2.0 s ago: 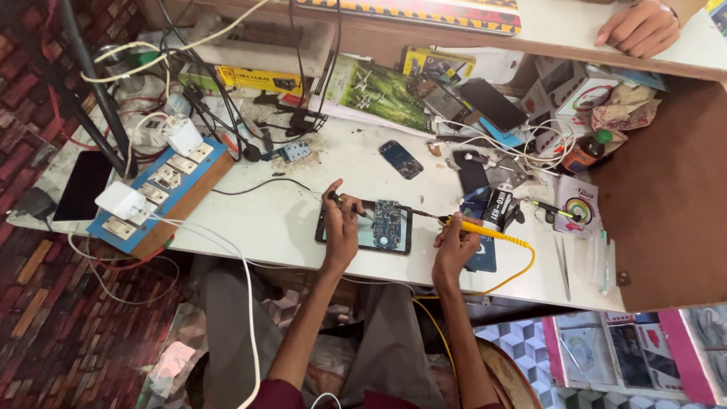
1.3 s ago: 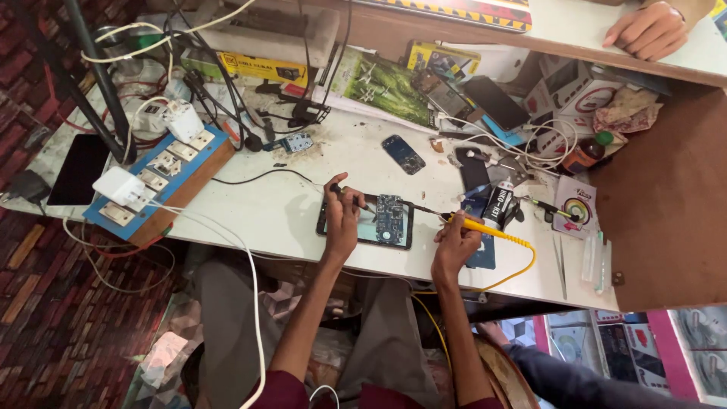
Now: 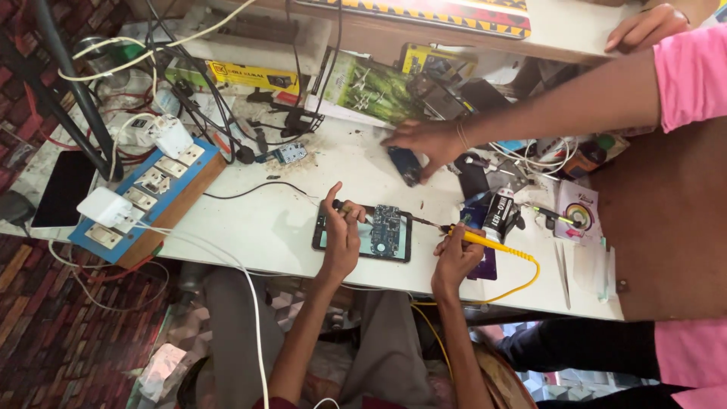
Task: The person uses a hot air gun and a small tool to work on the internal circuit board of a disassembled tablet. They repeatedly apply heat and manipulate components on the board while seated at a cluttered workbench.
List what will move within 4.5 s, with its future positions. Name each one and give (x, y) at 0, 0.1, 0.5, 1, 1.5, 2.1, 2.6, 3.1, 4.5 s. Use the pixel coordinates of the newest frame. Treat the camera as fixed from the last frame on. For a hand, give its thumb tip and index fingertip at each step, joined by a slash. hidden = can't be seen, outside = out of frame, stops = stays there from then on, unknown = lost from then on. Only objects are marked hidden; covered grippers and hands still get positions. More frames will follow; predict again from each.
yellow soldering iron: (477, 239) (476, 238) (474, 238) (477, 238) (480, 243) (481, 244) (498, 260) (516, 276) (525, 263)
small black screwdriver: (348, 210) (345, 210) (342, 213) (345, 215) (345, 220) (345, 219) (332, 216) hidden (461, 187)
circuit board with silver chips: (385, 229) (385, 229) (385, 229) (385, 229) (385, 229) (385, 229) (385, 229) (406, 237) (667, 310)
left hand: (352, 210)/(343, 185) (350, 208)/(340, 184) (348, 211)/(336, 189) (350, 212)/(338, 191) (350, 217)/(340, 196) (349, 214)/(335, 194) (338, 212)/(349, 213) (408, 255)/(393, 248) (478, 197)/(451, 198)
right hand: (460, 224)/(457, 230) (461, 225)/(457, 228) (463, 225)/(461, 228) (462, 225)/(457, 230) (466, 228)/(461, 233) (466, 229)/(460, 233) (490, 244)/(482, 247) (451, 350)/(461, 349) (561, 251)/(547, 260)

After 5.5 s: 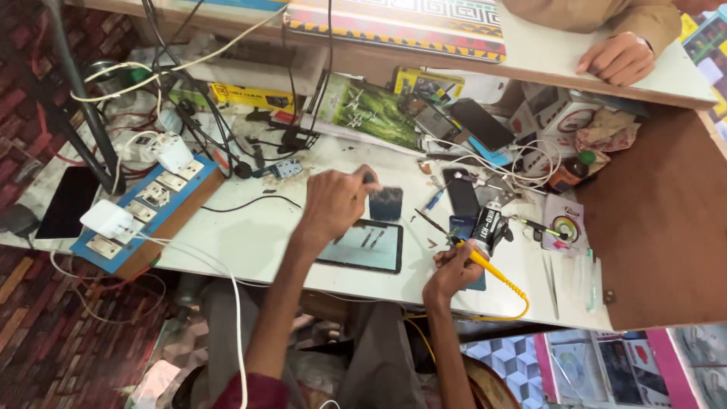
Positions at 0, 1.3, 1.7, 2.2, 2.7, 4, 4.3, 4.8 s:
yellow soldering iron: (476, 257) (474, 255) (465, 249) (464, 245) (465, 243) (467, 249) (460, 239) (459, 234)
small black screwdriver: (368, 180) (316, 220) (282, 215) (280, 213) (280, 220) (317, 223) (314, 212) (302, 208)
dark blue circuit board: (385, 203) (365, 234) stops
left hand: (374, 186)/(366, 185) (322, 220)/(317, 210) (276, 209)/(281, 204) (268, 203)/(276, 204) (266, 211)/(274, 214) (310, 216)/(318, 213) (308, 206)/(316, 204) (297, 201)/(306, 199)
right hand: (473, 241)/(461, 249) (468, 242)/(459, 247) (452, 235)/(446, 242) (451, 231)/(446, 236) (453, 230)/(450, 237) (450, 235)/(447, 240) (445, 227)/(442, 232) (445, 221)/(442, 227)

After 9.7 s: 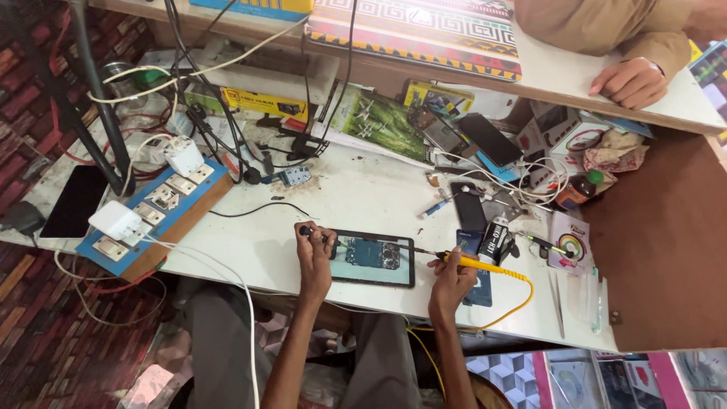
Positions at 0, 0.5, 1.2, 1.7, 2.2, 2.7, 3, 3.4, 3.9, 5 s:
yellow soldering iron: (469, 262) (459, 265) (457, 265) (459, 267) (456, 258) (454, 256) (457, 254) (452, 241) (446, 244) (453, 251)
small black screwdriver: (318, 235) (313, 239) (311, 241) (314, 244) (311, 233) (312, 231) (312, 229) (312, 217) (306, 219) (308, 225)
left hand: (315, 229)/(320, 233) (309, 234)/(314, 237) (306, 234)/(311, 238) (310, 234)/(315, 238) (308, 226)/(314, 231) (308, 222)/(313, 228) (309, 219)/(314, 225) (308, 208)/(313, 216) (303, 211)/(307, 216) (303, 215)/(309, 221)
right hand: (456, 249)/(448, 255) (445, 252)/(439, 259) (439, 253)/(435, 257) (443, 253)/(437, 256) (440, 244)/(436, 248) (440, 242)/(431, 249) (441, 239)/(430, 252) (440, 229)/(432, 236) (433, 232)/(425, 240) (436, 241)/(434, 244)

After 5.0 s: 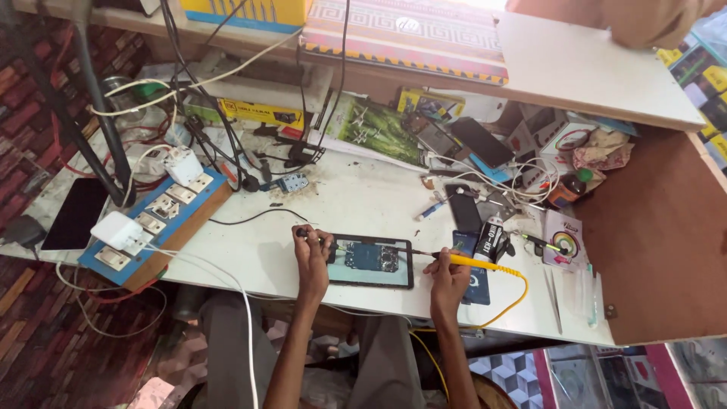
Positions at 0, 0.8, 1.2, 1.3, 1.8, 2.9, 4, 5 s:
right hand: (445, 251)/(443, 254) (449, 248)/(446, 252) (447, 248)/(446, 252) (447, 249)/(446, 253) (449, 251)/(445, 256) (454, 250)/(448, 257) (452, 253)/(452, 259) (455, 254)/(456, 260)

